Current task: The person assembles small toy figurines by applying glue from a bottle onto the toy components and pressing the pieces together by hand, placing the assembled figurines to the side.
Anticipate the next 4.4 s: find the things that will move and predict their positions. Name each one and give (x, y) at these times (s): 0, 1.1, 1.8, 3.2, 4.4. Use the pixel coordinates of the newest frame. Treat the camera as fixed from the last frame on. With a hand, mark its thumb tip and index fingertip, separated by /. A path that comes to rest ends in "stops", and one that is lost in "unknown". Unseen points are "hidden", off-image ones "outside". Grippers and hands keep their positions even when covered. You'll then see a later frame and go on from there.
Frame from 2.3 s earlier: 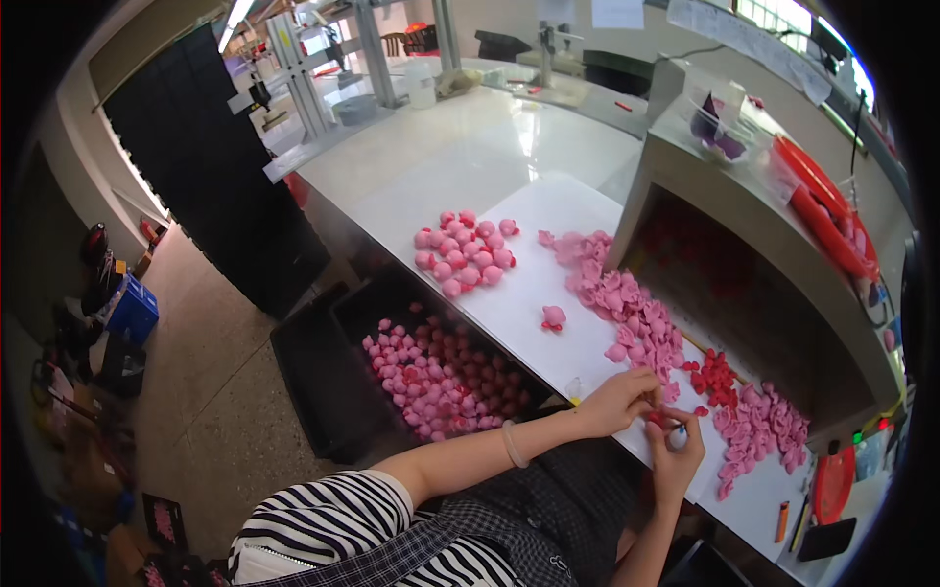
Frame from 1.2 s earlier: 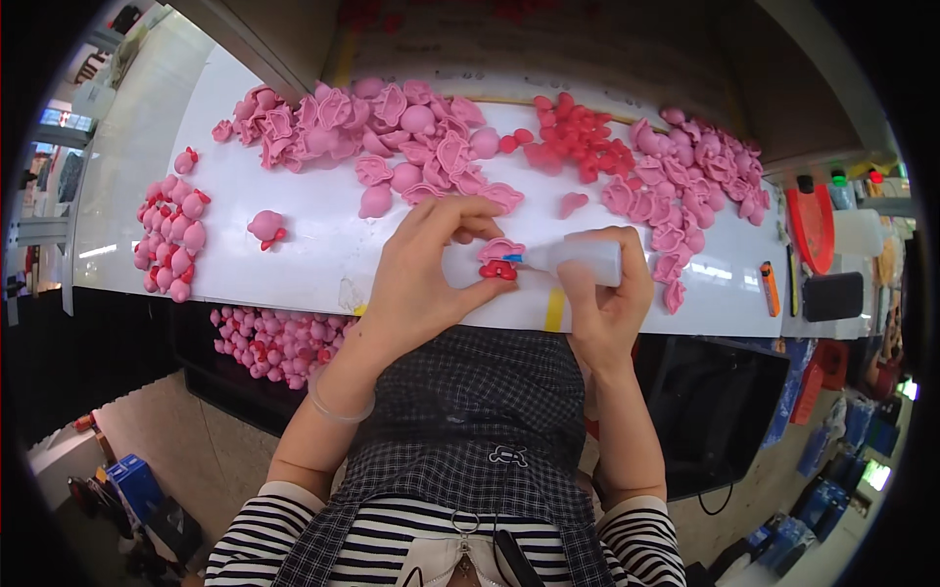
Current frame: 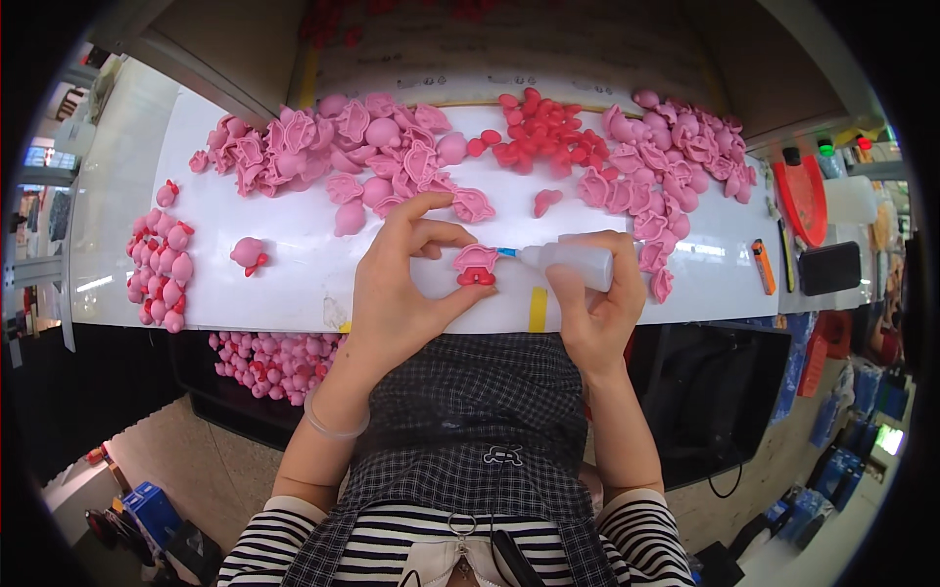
glue bottle with blue nozzle: (573, 264) (573, 273) (613, 191) (538, 276) (550, 249)
left hand: (485, 287)/(447, 198) (484, 288)/(441, 190) (478, 288)/(445, 201) (488, 286)/(462, 199) (449, 261)/(401, 192)
right hand: (541, 266)/(570, 244) (538, 277)/(569, 253) (596, 188)/(607, 164) (505, 277)/(498, 243) (483, 268)/(496, 227)

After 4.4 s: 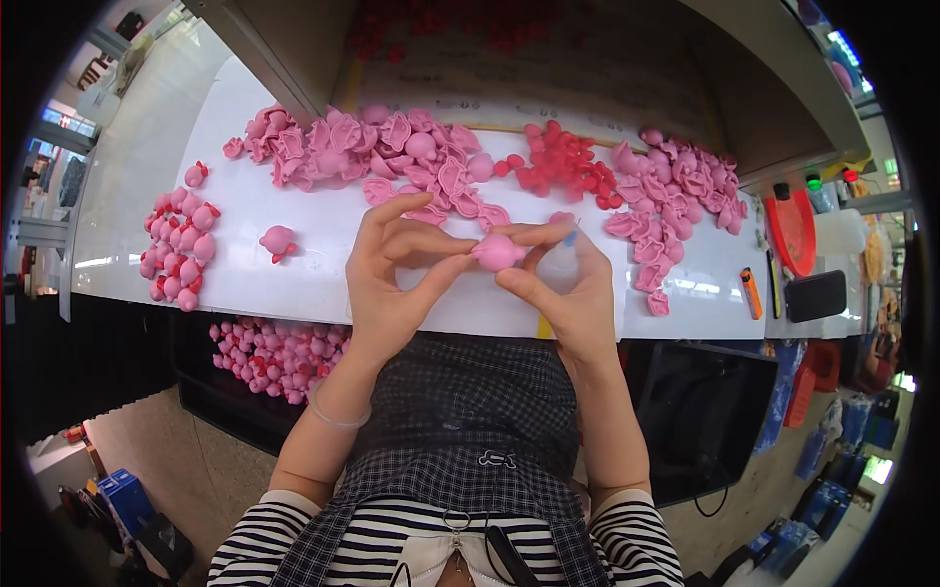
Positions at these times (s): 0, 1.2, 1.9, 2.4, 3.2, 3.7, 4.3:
glue bottle with blue nozzle: (560, 260) (535, 282) (530, 276) (533, 278) (522, 272) (544, 273) (543, 266)
pink toy shell half: (492, 255) (470, 268) (466, 257) (480, 271) (473, 264) (293, 249) hidden
red toy bow: hidden (497, 269) (489, 260) (458, 280) hidden hidden hidden
pink rounded toy shell half: (498, 251) (476, 265) (471, 254) (486, 268) (478, 260) (296, 246) hidden
left hand: (467, 266)/(431, 199) (470, 281)/(476, 249) (470, 278)/(467, 237) (475, 288)/(478, 256) (467, 282)/(470, 254) (314, 245)/(295, 235) (235, 155)/(231, 152)
right hand: (499, 273)/(512, 238) (470, 294)/(499, 242) (469, 279)/(513, 243) (480, 287)/(504, 237) (471, 282)/(498, 256) (499, 264)/(513, 260) (502, 254)/(517, 252)

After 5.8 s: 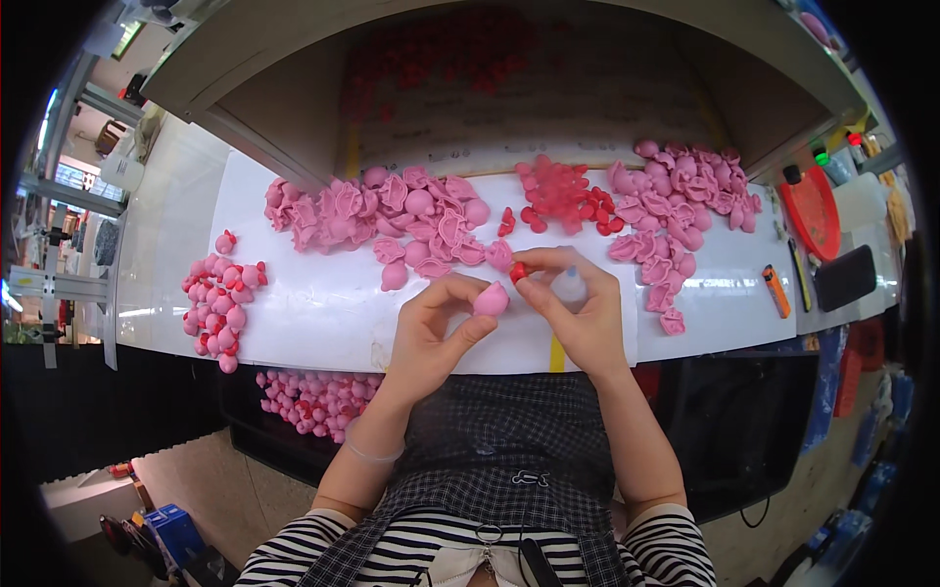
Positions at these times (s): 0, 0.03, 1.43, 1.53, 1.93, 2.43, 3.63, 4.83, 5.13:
glue bottle with blue nozzle: (568, 286) (567, 287) (549, 306) (549, 306) (547, 302) (549, 323) (571, 304) (601, 322) (628, 294)
pink toy shell half: (491, 301) (493, 298) (491, 302) (491, 302) (496, 292) (501, 302) (511, 305) stops
red toy bow: (519, 271) (514, 275) (508, 300) (509, 299) (511, 291) (513, 316) stops
left hand: (491, 319)/(483, 298) (495, 317)/(487, 297) (485, 304)/(478, 296) (485, 301)/(478, 296) (490, 291)/(479, 289) (477, 312)/(477, 307) (519, 333)/(494, 261) stops
right hand: (517, 289)/(519, 259) (517, 291)/(519, 260) (495, 327)/(504, 279) (495, 327)/(506, 280) (493, 320)/(503, 275) (509, 349)/(514, 314) (541, 312)/(564, 290) (571, 325)/(595, 307) (601, 302)/(613, 281)

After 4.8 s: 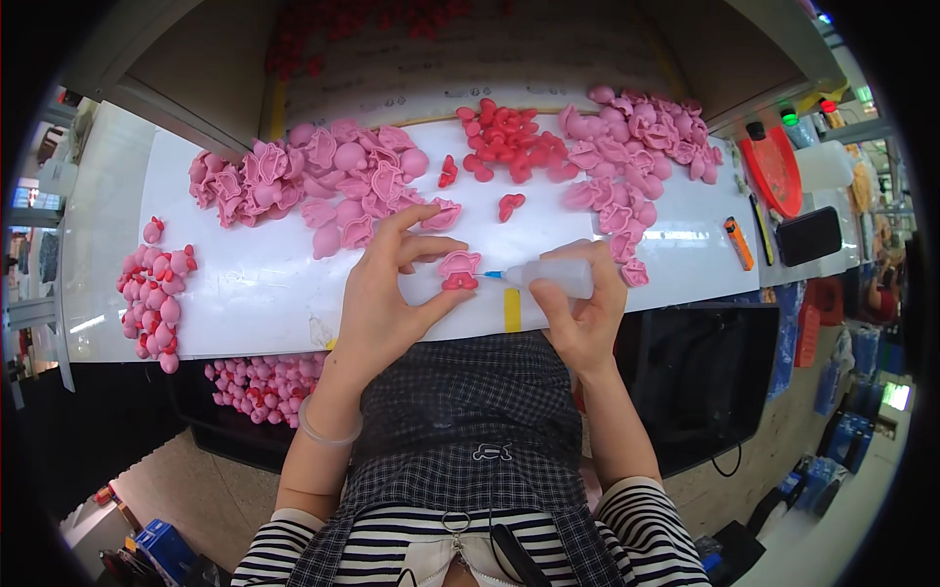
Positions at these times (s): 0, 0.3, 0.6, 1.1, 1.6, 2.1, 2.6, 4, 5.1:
glue bottle with blue nozzle: (557, 276) (583, 245) (601, 211) (571, 242) (515, 281) (505, 271) (481, 247) (500, 273) (489, 277)
pink toy shell half: (458, 264) (452, 263) (455, 262) (454, 261) (446, 270) (443, 271) (409, 256) (430, 273) (435, 280)
red toy bow: (460, 282) (454, 281) (456, 280) (455, 279) (447, 283) hidden hidden (454, 266) (419, 292)
pink rounded toy shell half: hidden hidden (574, 199) (547, 228) (453, 266) (448, 268) (415, 255) (432, 270) (439, 275)
left hand: (468, 294)/(434, 217) (463, 292)/(426, 213) (466, 293)/(431, 211) (465, 292)/(431, 211) (461, 290)/(438, 208) (445, 289)/(418, 218) (391, 261)/(344, 197) (434, 290)/(431, 256) (434, 297)/(435, 259)
right hand: (523, 280)/(548, 260) (554, 254)/(566, 231) (586, 216)/(590, 188) (545, 248)/(555, 217) (466, 287)/(461, 259) (453, 286)/(466, 251) (430, 260)/(437, 246) (436, 287)/(474, 236) (438, 291)/(445, 264)

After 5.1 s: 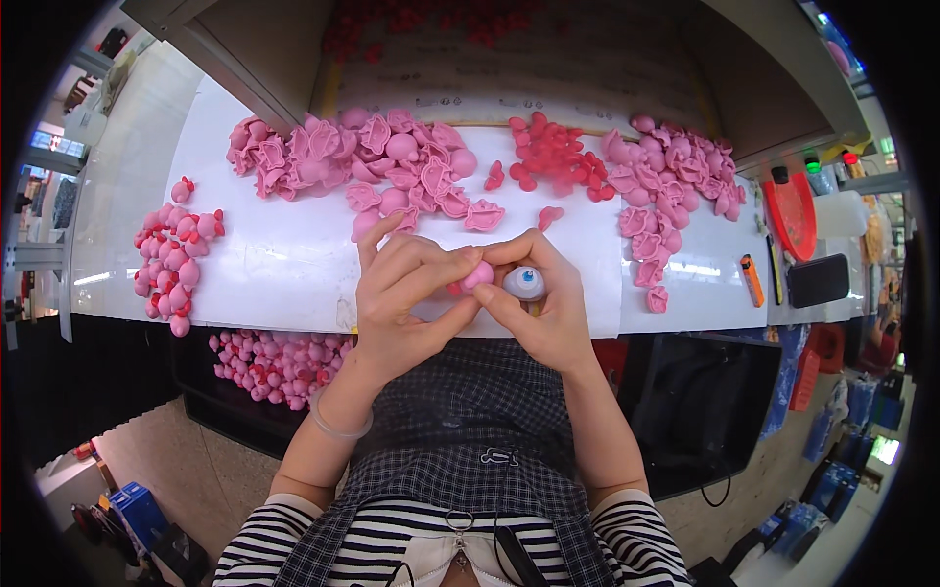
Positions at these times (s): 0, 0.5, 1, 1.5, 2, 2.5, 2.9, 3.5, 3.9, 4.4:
glue bottle with blue nozzle: (524, 282) (526, 269) (501, 182) (524, 266) (531, 277) (525, 290) (526, 280) (537, 278) (542, 271) (548, 262)
pink toy shell half: (474, 277) (440, 268) (237, 262) stops
red toy bow: (455, 288) (422, 278) (317, 275) (240, 274) stops
pink rounded toy shell half: (479, 273) (444, 265) (237, 259) stops
pink toy shell half: (399, 221) (399, 221) (399, 221) (451, 266) (451, 277) (458, 288) (468, 276) (486, 270) hidden hidden
red toy bow: (495, 176) (495, 176) (486, 210) (475, 248) (472, 262) (475, 279) (484, 272) (497, 265) (501, 267) (502, 254)
left hand: (467, 295)/(477, 257) (448, 278)/(436, 253) (306, 247)/(291, 222) (448, 279)/(448, 254) (453, 293)/(446, 275) (451, 301)/(445, 289) (465, 284)/(453, 280) (485, 285)/(472, 275) (488, 284)/(475, 274) (492, 273)/(479, 268)
right hand: (474, 289)/(484, 265) (479, 263)/(477, 233) (518, 192)/(504, 167) (475, 265)/(480, 232) (472, 284)/(477, 242) (462, 310)/(470, 261) (469, 295)/(474, 250) (494, 281)/(496, 245) (497, 274)/(500, 246) (495, 271)/(504, 231)

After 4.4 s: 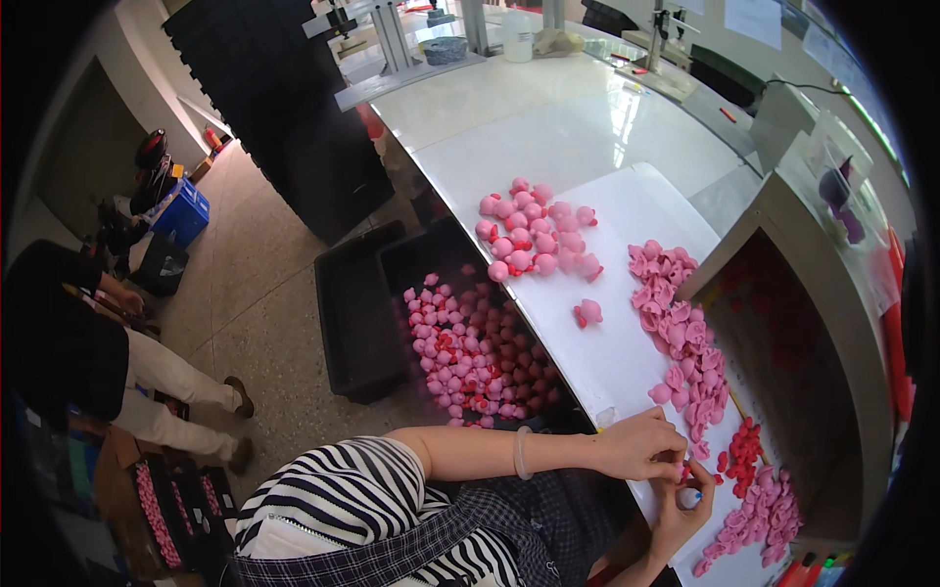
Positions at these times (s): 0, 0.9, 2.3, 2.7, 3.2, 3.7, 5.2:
glue bottle with blue nozzle: (689, 497) (691, 495) (688, 495) (692, 492) (691, 492) (690, 495) (710, 498)
pink toy shell half: hidden (685, 468) (685, 470) (685, 468) hidden hidden (668, 457)
left hand: (671, 476)/(664, 467) (675, 475)/(668, 466) (671, 477)/(666, 465) (669, 476)/(665, 463) (672, 479)/(666, 465) (668, 480)/(666, 466) (656, 478)/(697, 425)
right hand: (664, 476)/(689, 462) (670, 478)/(692, 462) (670, 477)/(689, 467) (674, 475)/(690, 466) (670, 470)/(692, 459) (669, 471)/(691, 463) (700, 490)/(713, 488)

